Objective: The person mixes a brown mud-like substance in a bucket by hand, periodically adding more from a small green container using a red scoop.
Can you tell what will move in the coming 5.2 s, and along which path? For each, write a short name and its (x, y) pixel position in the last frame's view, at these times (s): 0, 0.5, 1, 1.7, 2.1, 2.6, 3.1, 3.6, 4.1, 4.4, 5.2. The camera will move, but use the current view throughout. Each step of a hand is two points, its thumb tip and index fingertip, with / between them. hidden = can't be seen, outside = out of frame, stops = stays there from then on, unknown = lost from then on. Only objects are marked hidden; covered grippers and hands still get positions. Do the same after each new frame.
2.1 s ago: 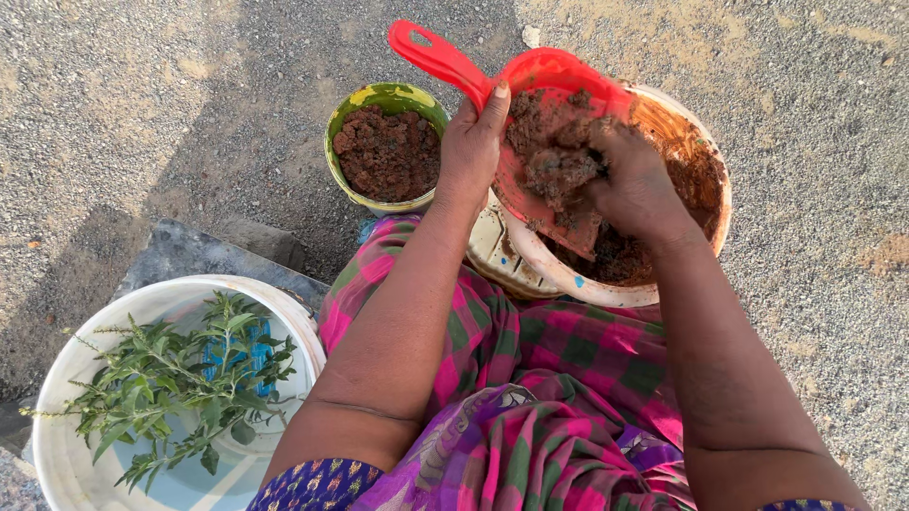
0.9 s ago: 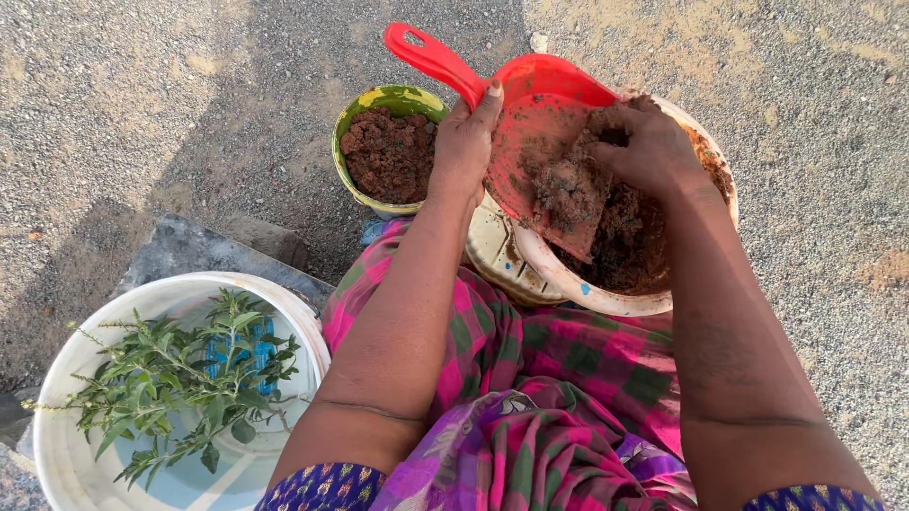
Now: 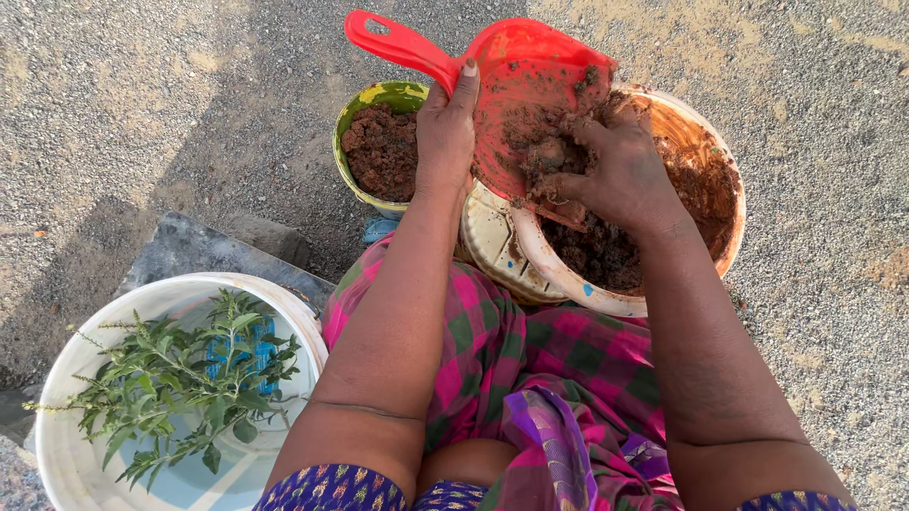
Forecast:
left hand: (467, 69)/(478, 64) (477, 75)/(487, 71) (455, 66)/(460, 57) (404, 61)/(402, 39) (413, 57)/(414, 37) (495, 74)/(506, 64) (532, 89)/(538, 73) (543, 100)/(537, 81) (504, 76)/(506, 61) (506, 76)/(507, 58) (529, 80)/(528, 44)
right hand: (555, 183)/(570, 127) (553, 203)/(564, 127) (616, 162)/(657, 110) (598, 151)/(619, 151) (557, 218)/(548, 190) (642, 110)/(656, 85) (611, 123)/(626, 108) (592, 210)/(600, 180) (615, 184)/(621, 189) (635, 174)/(634, 132) (590, 98)/(590, 77)

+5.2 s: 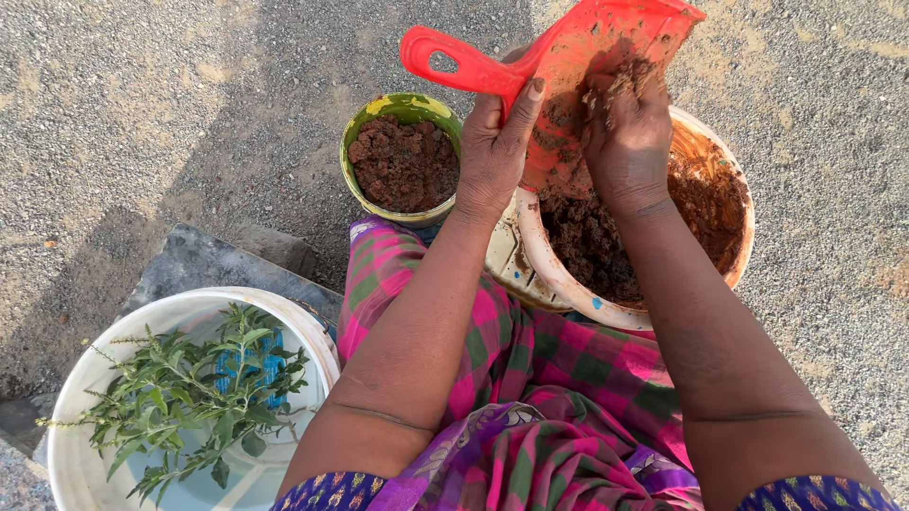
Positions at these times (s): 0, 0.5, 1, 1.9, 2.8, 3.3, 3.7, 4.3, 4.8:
left hand: (537, 90)/(535, 53) (533, 94)/(530, 72) (548, 99)/(554, 92) (552, 99)/(565, 95) (535, 87)/(543, 70) (514, 81)/(522, 65) (439, 69)/(440, 44) (428, 66)/(426, 37) (329, 68)/(335, 37)
right hand: (597, 106)/(597, 85) (596, 148)/(606, 136) (628, 70)/(642, 34) (568, 133)/(566, 102) (667, 167)/(667, 130) (603, 203)/(610, 179) (606, 224)/(622, 180) (647, 218)/(650, 210) (626, 221)/(637, 207)

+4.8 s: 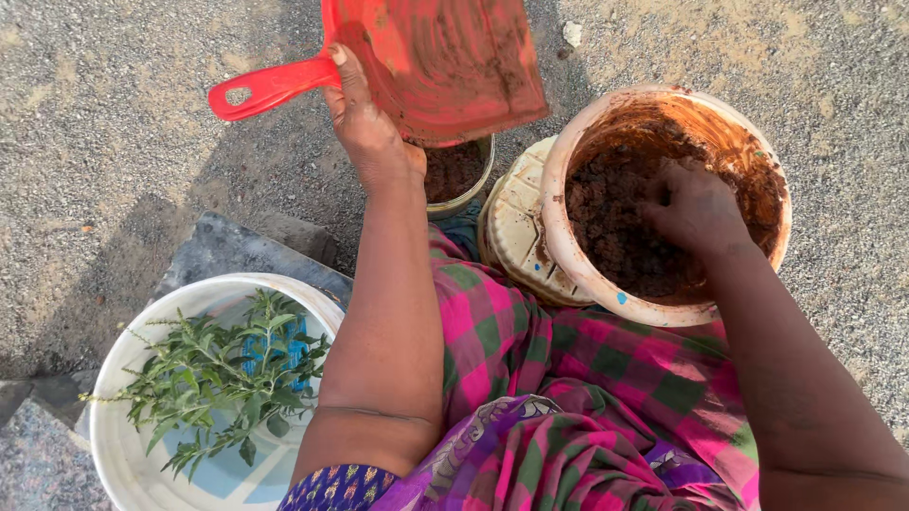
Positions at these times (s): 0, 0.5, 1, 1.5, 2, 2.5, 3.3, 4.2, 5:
left hand: (341, 60)/(348, 30) (212, 53)/(220, 46) (156, 48)/(163, 43) (216, 82)/(225, 88) (179, 82)/(193, 83) (243, 111)/(255, 115) (261, 130)/(264, 125) (283, 143)/(278, 142) (275, 139)/(272, 140)
right hand: (644, 211)/(657, 196) (624, 196)/(648, 178) (568, 151)/(569, 130) (390, 155)/(401, 132) (398, 169)/(400, 131) (393, 178)/(393, 144) (404, 182)/(414, 164) (382, 143)/(390, 135) (404, 138)/(407, 128)

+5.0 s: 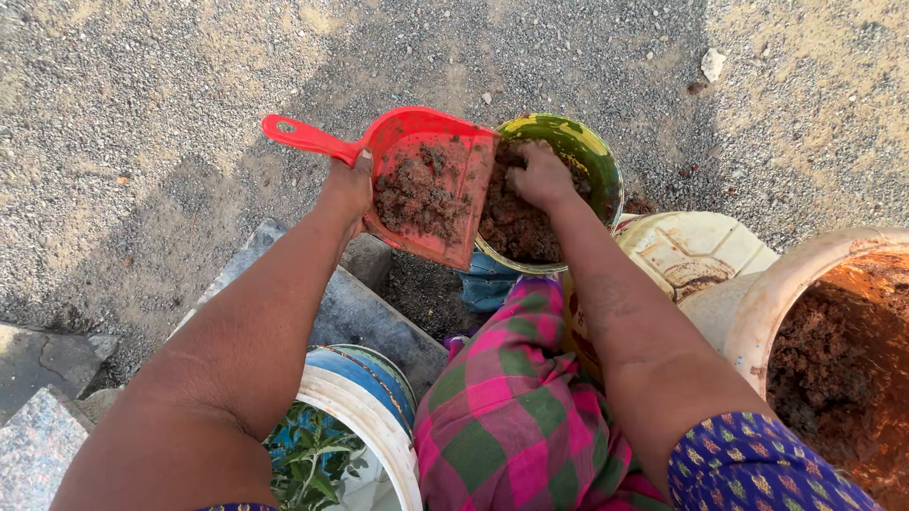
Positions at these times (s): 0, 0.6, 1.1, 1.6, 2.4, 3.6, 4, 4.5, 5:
left hand: (368, 153)/(361, 146) (361, 155)/(348, 148) (364, 156)/(355, 154) (369, 153)/(359, 148) (369, 154)/(359, 149) (382, 164)/(389, 168) (383, 166)/(388, 170) (381, 169)/(381, 170) (378, 171)/(376, 170)
right hand: (517, 168)/(523, 153) (477, 218)/(495, 195) (481, 220)/(503, 220) (487, 231)/(497, 241) (547, 158)/(523, 173) (504, 144)/(531, 126) (491, 210)/(510, 188) (478, 248)/(490, 230) (489, 234)/(493, 239)

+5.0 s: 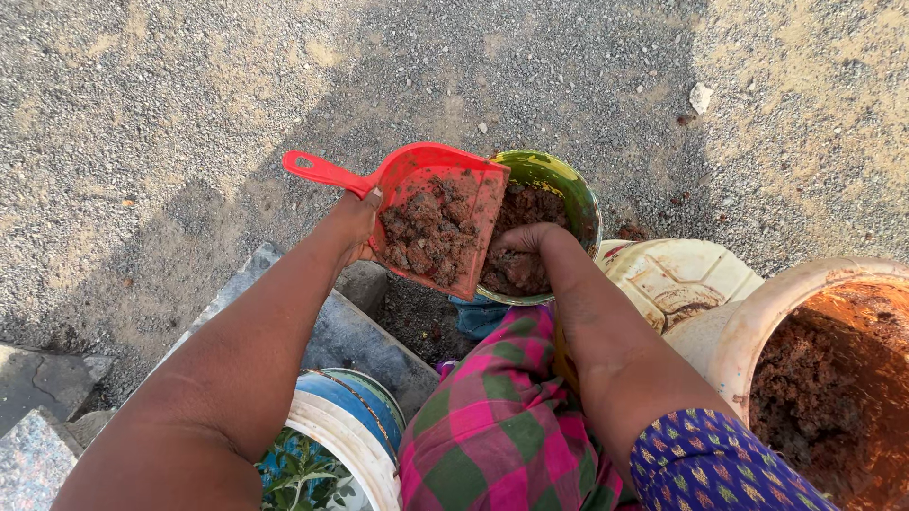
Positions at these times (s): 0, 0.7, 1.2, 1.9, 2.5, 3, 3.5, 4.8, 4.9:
left hand: (379, 187)/(376, 187) (389, 187)/(389, 188) (387, 187)/(392, 191) (388, 188)/(396, 196) (386, 187)/(393, 194) (385, 188)/(391, 194) (383, 186)/(389, 190) (384, 191)/(392, 199) (385, 190)/(392, 199)
right hand: (485, 250)/(490, 254) (474, 176)/(471, 181) (424, 227)/(422, 202) (513, 175)/(538, 150) (509, 228)/(523, 192) (522, 226)/(522, 196) (513, 224)/(520, 206) (518, 251)/(525, 230) (516, 253)/(523, 227)

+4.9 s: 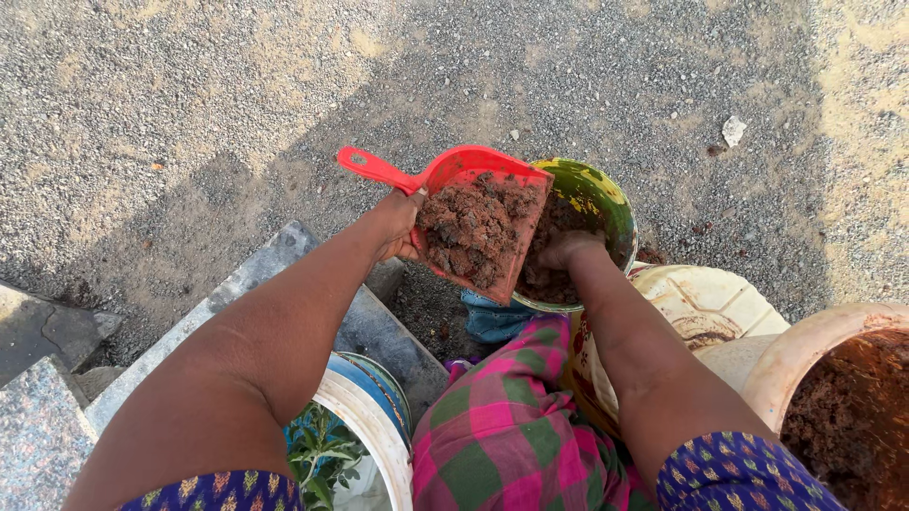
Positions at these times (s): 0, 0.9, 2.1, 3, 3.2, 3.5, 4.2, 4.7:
left hand: (424, 186)/(428, 196) (435, 225)/(444, 227) (559, 350)/(575, 330) (793, 504)/(790, 484) (746, 487)/(744, 468) (740, 480)/(717, 455) outside/(778, 465) (756, 492)/(770, 442)
right hand: (541, 264)/(550, 238) (558, 240)/(544, 247) outside outside outside outside (886, 452)/(885, 403) (898, 445)/outside

